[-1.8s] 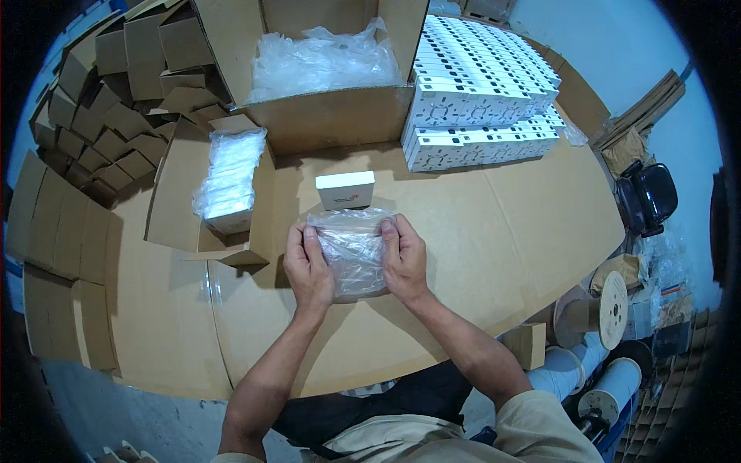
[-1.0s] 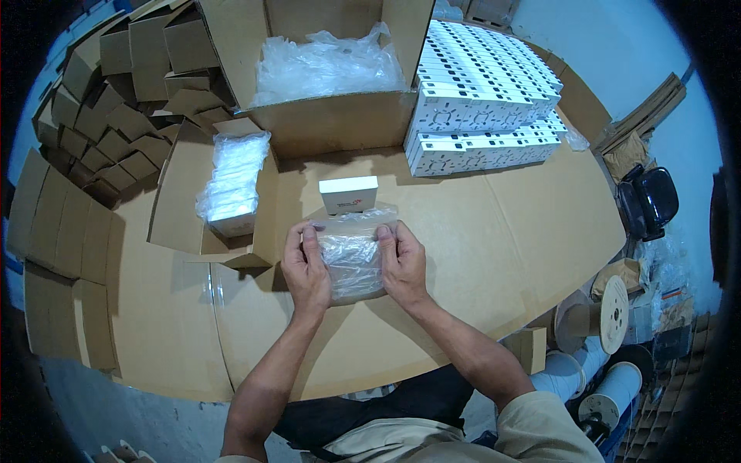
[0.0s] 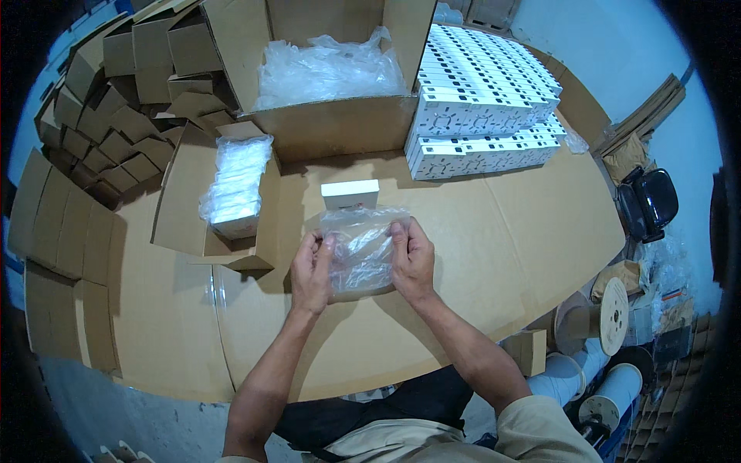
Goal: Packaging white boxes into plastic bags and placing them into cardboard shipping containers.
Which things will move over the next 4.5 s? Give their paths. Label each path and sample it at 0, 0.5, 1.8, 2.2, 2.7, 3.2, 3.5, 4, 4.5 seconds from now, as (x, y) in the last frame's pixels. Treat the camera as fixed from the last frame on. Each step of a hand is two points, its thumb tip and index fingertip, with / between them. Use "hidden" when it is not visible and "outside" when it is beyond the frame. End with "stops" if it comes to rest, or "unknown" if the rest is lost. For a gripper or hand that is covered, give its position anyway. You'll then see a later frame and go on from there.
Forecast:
clear plastic bag: (361, 251) (352, 255) (353, 252) (354, 240) (355, 239) (353, 238) (350, 238) (353, 242) (348, 247)
small white box with logo: (350, 197) (350, 197) (350, 197) (350, 197) (363, 185) (372, 159) (366, 174) (356, 203) (343, 216)
left hand: (326, 240)/(333, 240) (329, 234)/(333, 240) (372, 273)/(347, 241) (361, 262)/(337, 238) (361, 258)/(336, 234) (359, 256)/(336, 230) (356, 253)/(331, 231) (356, 254)/(332, 234) (328, 229)/(332, 226)
right hand: (396, 223)/(390, 234) (377, 239)/(385, 207) (353, 219)/(348, 217) (392, 191)/(383, 170) (383, 191)/(384, 174) (404, 174)/(411, 167) (401, 177)/(406, 174) (389, 188)/(396, 185) (376, 196)/(379, 194)

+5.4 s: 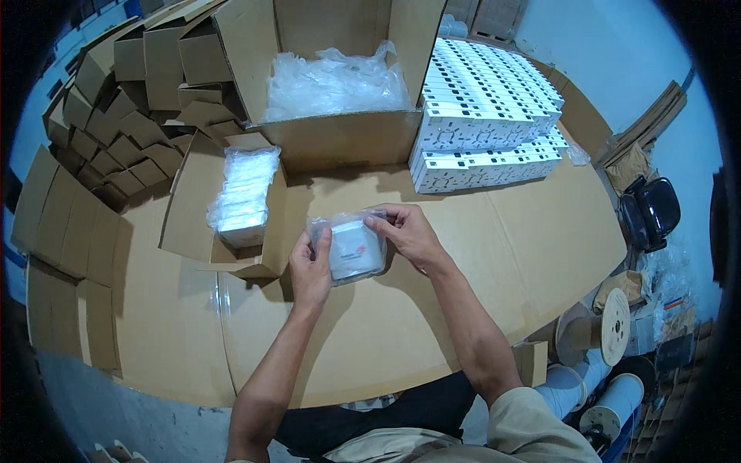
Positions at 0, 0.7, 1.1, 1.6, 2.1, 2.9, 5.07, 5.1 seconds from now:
clear plastic bag: (351, 245) (351, 234) (350, 232) (352, 238) (352, 234) (355, 237) (242, 203) (240, 205)
small white box with logo: (352, 250) (351, 239) (353, 239) (352, 244) (354, 241) (357, 241) (247, 205) (245, 207)
left hand: (326, 229)/(333, 226) (316, 213)/(331, 214) (342, 231)/(336, 217) (335, 231)/(339, 230) (331, 221)/(322, 224) (333, 229)/(319, 213) (348, 349)/(327, 314) (348, 348)/(327, 313)
right hand: (366, 221)/(361, 220) (376, 210)/(363, 206) (366, 231)/(360, 210) (372, 230)/(374, 229) (380, 221)/(376, 205) (371, 239)/(365, 221) (283, 215)/(283, 198) (281, 215)/(281, 198)

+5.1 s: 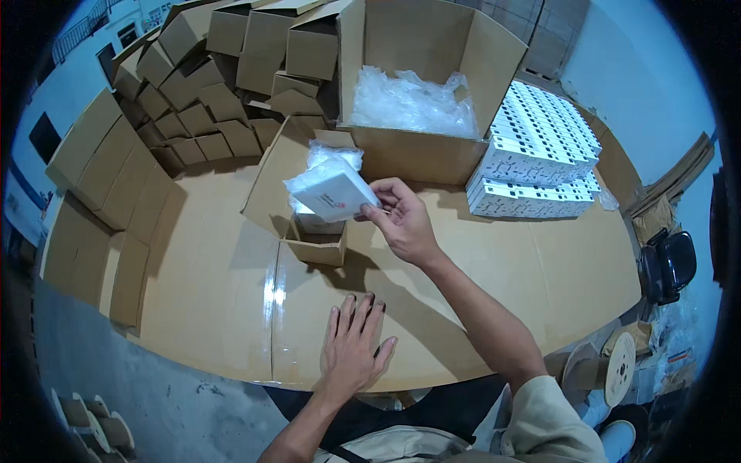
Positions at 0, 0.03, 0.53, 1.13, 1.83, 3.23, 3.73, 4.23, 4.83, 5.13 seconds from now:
clear plastic bag: (329, 190) (327, 191) (318, 201) (311, 210) (319, 216) stops
small white box with logo: (335, 192) (333, 193) (319, 207) (314, 217) (318, 225) stops
left hand: (393, 341)/(379, 306) (393, 341)/(380, 306) (393, 339)/(381, 304) (392, 338)/(381, 304) (390, 335)/(381, 298) (430, 244)/(417, 214) (429, 242)/(416, 213) (440, 241)/(424, 214) (432, 241)/(418, 213) (422, 241)/(413, 215)
right hand: (364, 208)/(366, 193) (363, 208)/(364, 193) (352, 211)/(345, 193) (341, 219)/(330, 206) (346, 226)/(344, 205) (589, 145)/(588, 140) (583, 145)/(581, 140) (587, 148)/(585, 142) (595, 150)/(594, 147) (610, 157)/(608, 150)

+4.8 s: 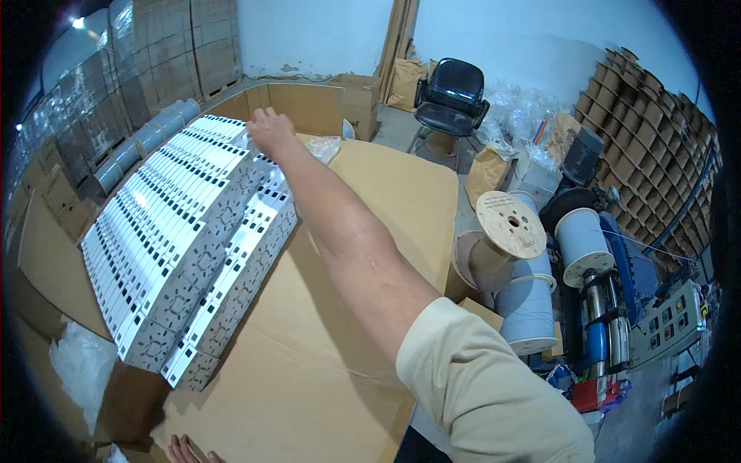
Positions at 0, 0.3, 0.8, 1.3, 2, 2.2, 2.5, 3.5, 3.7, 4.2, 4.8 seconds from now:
small white box with logo: (247, 138) (256, 135) (255, 200) (186, 423) outside outside (179, 462) outside stops
left hand: (211, 453)/(183, 437) (212, 451)/(185, 436) (216, 452)/(189, 435) (211, 457)/(189, 444) (185, 453)/(173, 444) (190, 453)/(175, 441) (197, 454)/(182, 443) outside/(156, 459) (148, 461)/(128, 446) (92, 309)/(79, 299) (88, 299)/(87, 292)
right hand: (257, 134)/(256, 131) (273, 124)/(267, 118) (278, 190)/(265, 174) (222, 383)/(198, 372) (200, 440)/(182, 420) (202, 433)/(181, 407) (207, 434)/(188, 413) (228, 413)/(206, 408) (226, 413)/(212, 410) (227, 416)/(215, 412) (223, 419)/(215, 414)

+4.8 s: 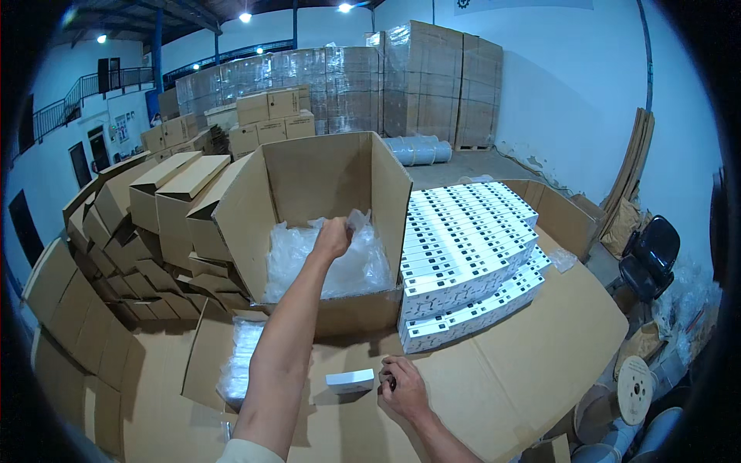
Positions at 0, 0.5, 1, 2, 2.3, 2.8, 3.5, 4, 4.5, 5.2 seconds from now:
clear plastic bag: hidden (321, 208) (369, 400) (387, 398) (386, 394) (391, 398) (353, 414) (347, 417) (363, 409) (372, 407)
left hand: (346, 230)/(347, 225) (321, 229)/(322, 225) (365, 411)/(363, 402) (355, 414)/(351, 420) (349, 409)/(347, 410) (333, 410)/(334, 412) (323, 396)/(328, 398) (306, 392)/(312, 393) (353, 410)/(339, 396) (342, 408)/(343, 401)
right hand: (385, 380)/(385, 373) (386, 375)/(384, 369) (411, 366)/(399, 367) (410, 369)/(412, 369) (411, 370)/(413, 370) (413, 370)/(415, 370) (365, 433)/(362, 422) (384, 432)/(386, 426) (390, 382)/(387, 389) (405, 377)/(400, 386)

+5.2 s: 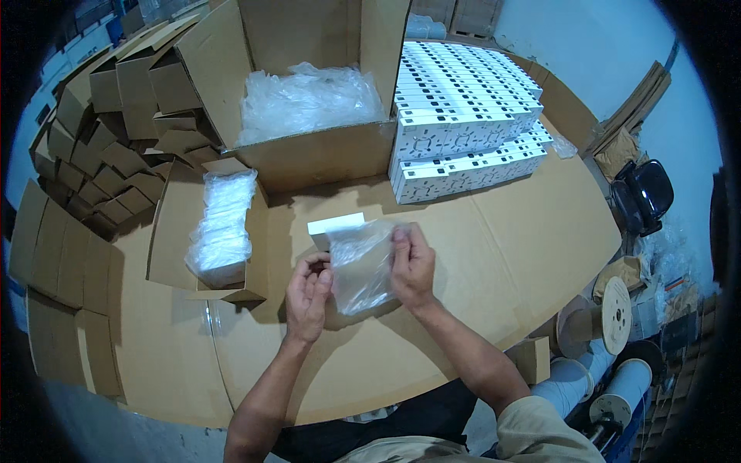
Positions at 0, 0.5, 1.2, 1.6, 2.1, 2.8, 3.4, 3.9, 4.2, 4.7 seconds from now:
clear plastic bag: (362, 267) (351, 288) (356, 293) (354, 292) (355, 296) (347, 287) (347, 285) (348, 272) (339, 263) (338, 263)
left hand: (329, 269)/(329, 262) (318, 261)/(327, 269) (329, 265)/(335, 270) (324, 260)/(328, 270) (336, 269)/(332, 265) (366, 294)/(343, 259) (363, 294)/(344, 264) (356, 290)/(336, 266) (350, 281)/(327, 260) (351, 282)/(327, 260)
right hand: (400, 229)/(394, 242) (372, 243)/(367, 252) (365, 264)/(367, 252) (369, 267)/(368, 263) (368, 266)/(369, 263) (362, 282)/(361, 278) (351, 271)/(354, 268) (391, 202)/(379, 202) (369, 231)/(354, 205) (364, 226)/(356, 203)

